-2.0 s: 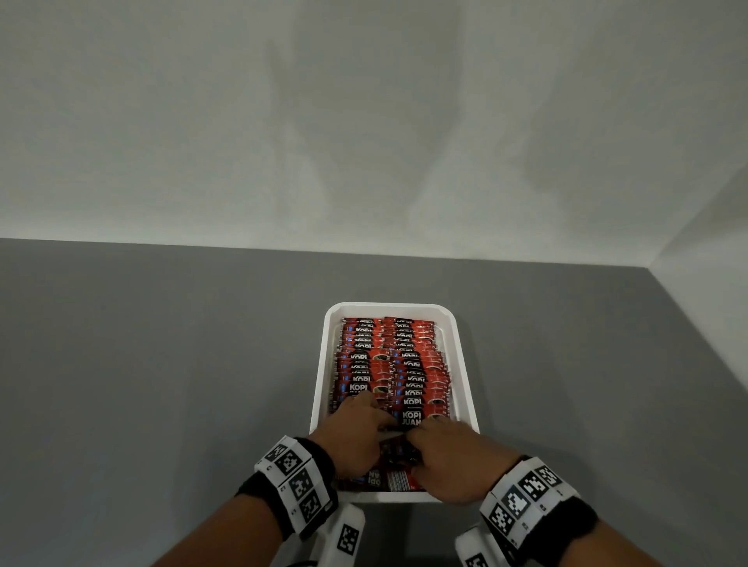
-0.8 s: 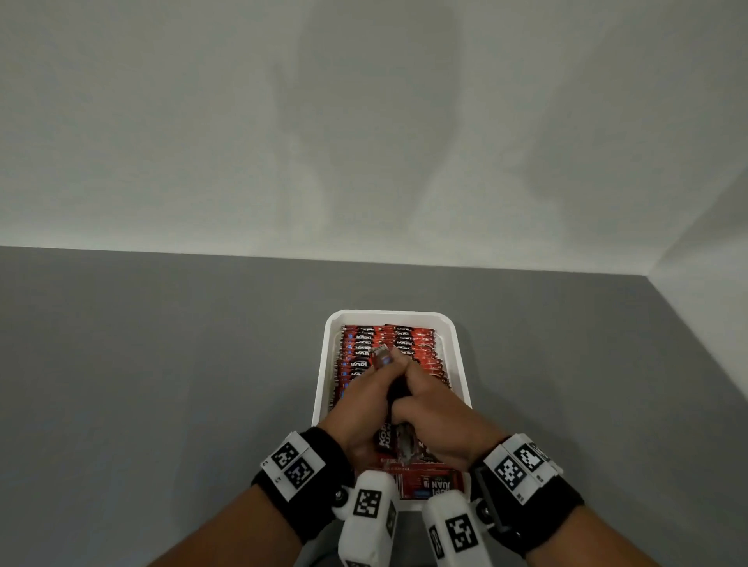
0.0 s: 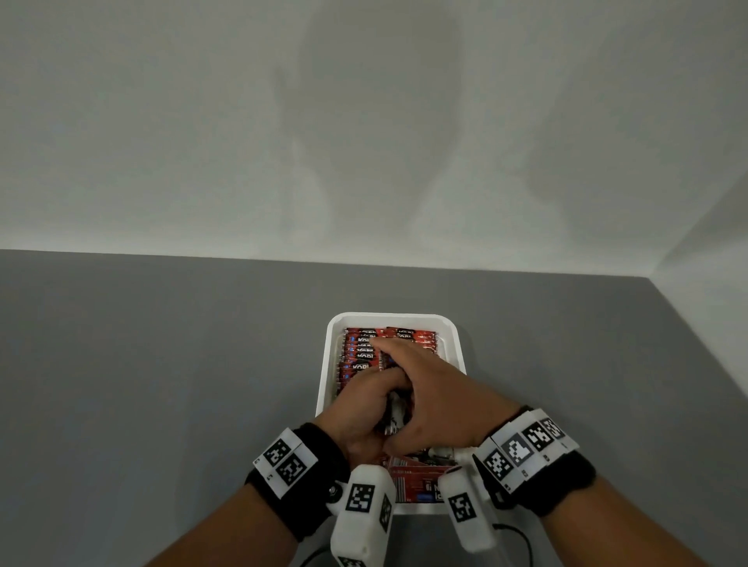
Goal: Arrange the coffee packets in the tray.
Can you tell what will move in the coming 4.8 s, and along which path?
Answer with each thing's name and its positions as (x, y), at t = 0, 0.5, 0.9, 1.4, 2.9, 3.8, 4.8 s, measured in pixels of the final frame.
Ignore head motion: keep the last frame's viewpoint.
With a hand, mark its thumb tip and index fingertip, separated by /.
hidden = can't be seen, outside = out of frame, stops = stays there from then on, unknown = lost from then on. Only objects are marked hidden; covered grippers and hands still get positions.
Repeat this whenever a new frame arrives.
bunch of red and black coffee packets: (396, 407) (381, 365) (381, 378) (379, 362) (368, 339) (453, 349) (381, 372)
left hand: (409, 387)/(426, 379) (407, 367)/(415, 360) (397, 372)/(409, 373) (403, 370)/(410, 356) (402, 360)/(391, 354) (379, 364)/(367, 350) (384, 337)/(388, 353)
right hand: (387, 444)/(373, 334) (419, 342)/(417, 340) (433, 334)/(426, 327) (423, 343)/(431, 351) (426, 329)/(448, 313) (411, 364)/(418, 349) (364, 425)/(370, 309)

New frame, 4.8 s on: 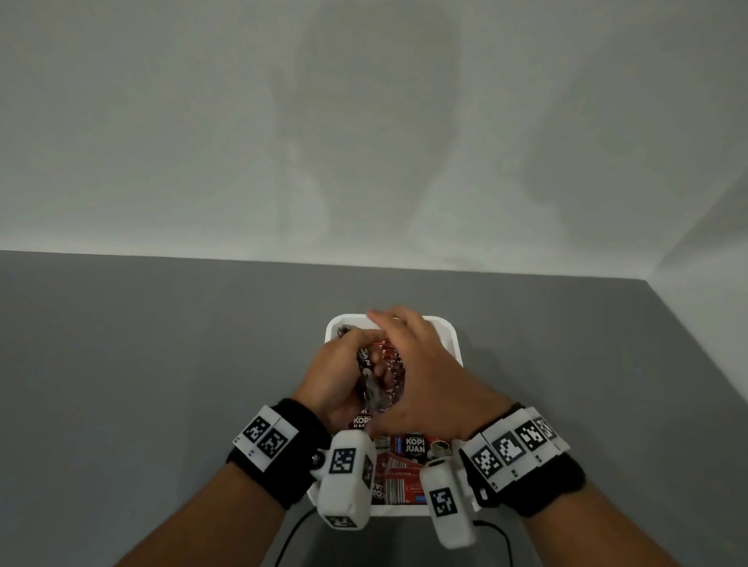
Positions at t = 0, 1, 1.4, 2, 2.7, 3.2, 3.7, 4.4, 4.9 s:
bunch of red and black coffee packets: (380, 374) (349, 346) (334, 365) hidden hidden hidden hidden hidden hidden
bunch of red and black coffee packets: hidden hidden hidden hidden hidden hidden (370, 389) (349, 355) (351, 383)
left hand: (383, 339)/(387, 356) (382, 352)/(385, 342) (345, 383)/(354, 383) (380, 463)/(392, 457) (372, 469)/(384, 432) (368, 474)/(374, 464) (369, 399)/(389, 396) (378, 360)/(382, 363) (353, 403)/(373, 392)
right hand: (363, 427)/(369, 311) (399, 366)/(397, 357) (392, 430)/(376, 428) (429, 450)/(423, 465) (408, 461)/(409, 442) (406, 473)/(408, 465) (399, 425)/(395, 415) (404, 379)/(400, 374) (436, 415)/(433, 424)

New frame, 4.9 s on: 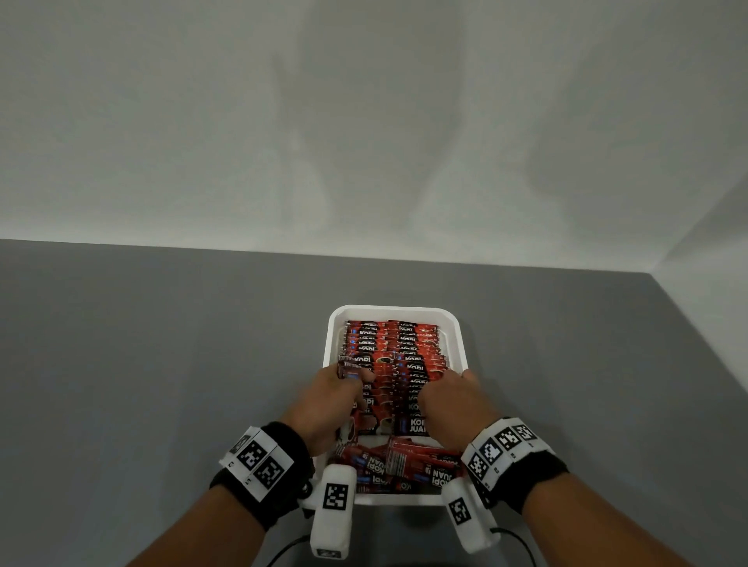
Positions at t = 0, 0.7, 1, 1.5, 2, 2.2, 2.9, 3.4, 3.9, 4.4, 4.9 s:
bunch of red and black coffee packets: (352, 374) (355, 364) (337, 362) (334, 376) (357, 374) (385, 382) hidden hidden hidden hidden hidden
bunch of red and black coffee packets: hidden hidden hidden hidden hidden hidden hidden hidden (404, 470) (404, 469) (421, 404)
left hand: (354, 394)/(374, 383) (387, 379)/(387, 367) (374, 379)/(368, 372) (339, 379)/(352, 370) (367, 381)/(361, 369) (379, 378)/(372, 368) (383, 458)/(384, 459) (377, 464)/(382, 464) (377, 464)/(385, 458) (371, 480)/(374, 471) (383, 432)/(383, 433)
right hand: (438, 407)/(434, 416) (391, 390)/(391, 384) (396, 384)/(398, 381) (383, 426)/(377, 419) (397, 381)/(382, 377) (399, 385)/(397, 379) (430, 410)/(427, 414) (419, 432)/(424, 427) (415, 480)/(416, 450) (421, 478)/(412, 458) (432, 406)/(406, 383)

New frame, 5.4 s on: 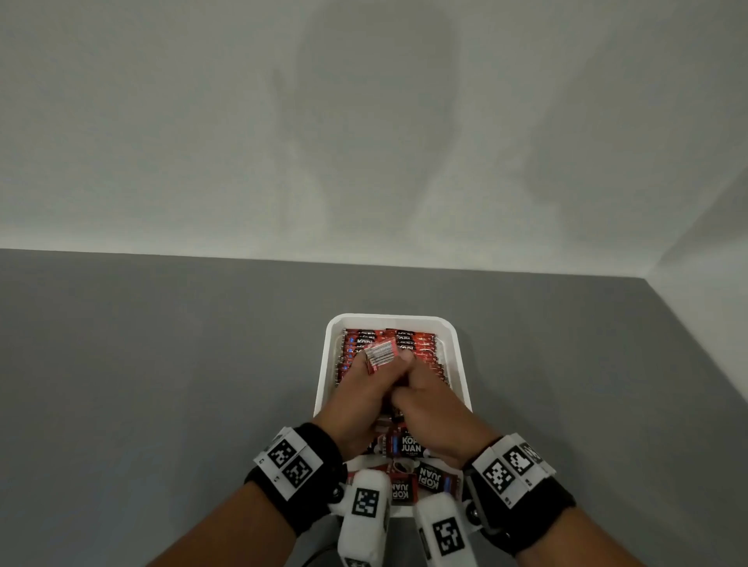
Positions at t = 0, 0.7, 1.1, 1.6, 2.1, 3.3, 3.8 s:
bunch of red and black coffee packets: (383, 365) (381, 377) (378, 382) (383, 391) (379, 378) (368, 359) (376, 377)
left hand: (406, 350)/(408, 355) (389, 351)/(403, 350) (402, 362)/(403, 356) (403, 382)/(414, 362) (407, 355)/(409, 359) (399, 361)/(402, 348) (392, 369)/(401, 361)
right hand: (390, 388)/(361, 360) (383, 412)/(379, 337) (372, 439)/(375, 323) (375, 442)/(362, 331) (402, 344)/(395, 335) (411, 335)/(430, 320) (417, 332)/(425, 348)

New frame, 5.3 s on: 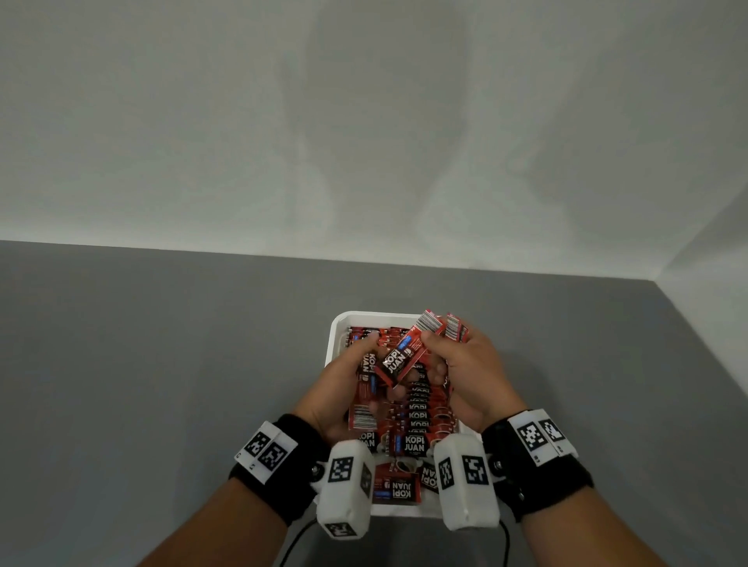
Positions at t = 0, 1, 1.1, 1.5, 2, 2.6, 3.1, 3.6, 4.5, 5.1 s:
bunch of red and black coffee packets: (368, 383) (371, 368) (373, 362) (466, 347) (471, 338) (435, 336) (463, 333) (442, 336) (400, 359) (376, 344)
left hand: (387, 342)/(411, 357) (378, 355)/(402, 342) (382, 345)/(403, 344) (396, 357)/(400, 356) (393, 348)/(381, 347) (394, 375)/(407, 351) (400, 376)/(377, 359) (420, 377)/(411, 370) (413, 347)/(422, 348) (400, 343)/(403, 326)
right hand: (424, 333)/(424, 332) (404, 356)/(395, 362) (406, 341)/(402, 353) (435, 348)/(432, 337) (431, 330)/(436, 325) (400, 339)/(399, 339) (424, 346)/(425, 333) (404, 335)/(410, 340) (381, 419)/(393, 297) (393, 361)/(400, 320)

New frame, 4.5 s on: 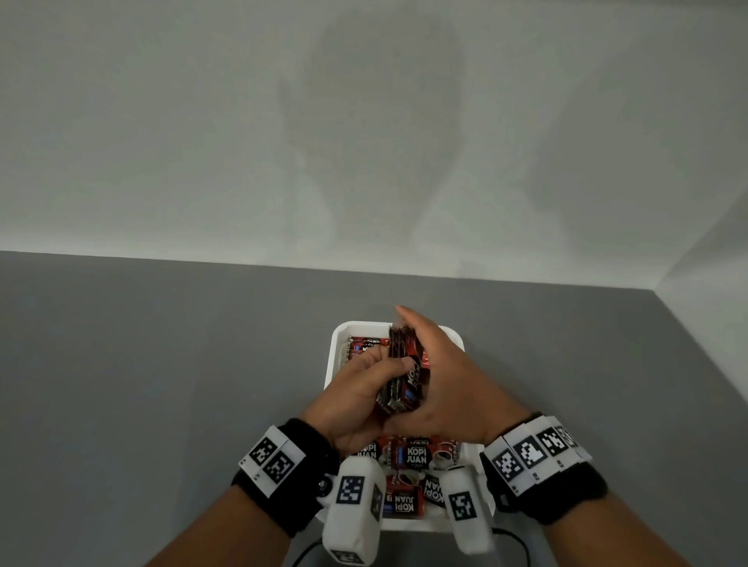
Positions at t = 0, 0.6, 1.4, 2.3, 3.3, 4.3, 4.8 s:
bunch of red and black coffee packets: (402, 371) (378, 355) (329, 368) (349, 385) (325, 361) (333, 361) (359, 388)
red and black Kopi Juan coffee packet: hidden hidden hidden hidden hidden (394, 393) (412, 383)
left hand: (415, 359)/(424, 360) (401, 355)/(405, 337) (355, 381)/(352, 381) (366, 410)/(366, 408) (343, 380)/(350, 366) (375, 374)/(367, 362) (386, 411)/(383, 402)
right hand: (383, 433)/(394, 308) (395, 373)/(402, 331) (395, 447)/(378, 446) (396, 457)/(387, 449) (386, 447)/(372, 440) (402, 401)/(396, 389) (417, 391)/(413, 384)

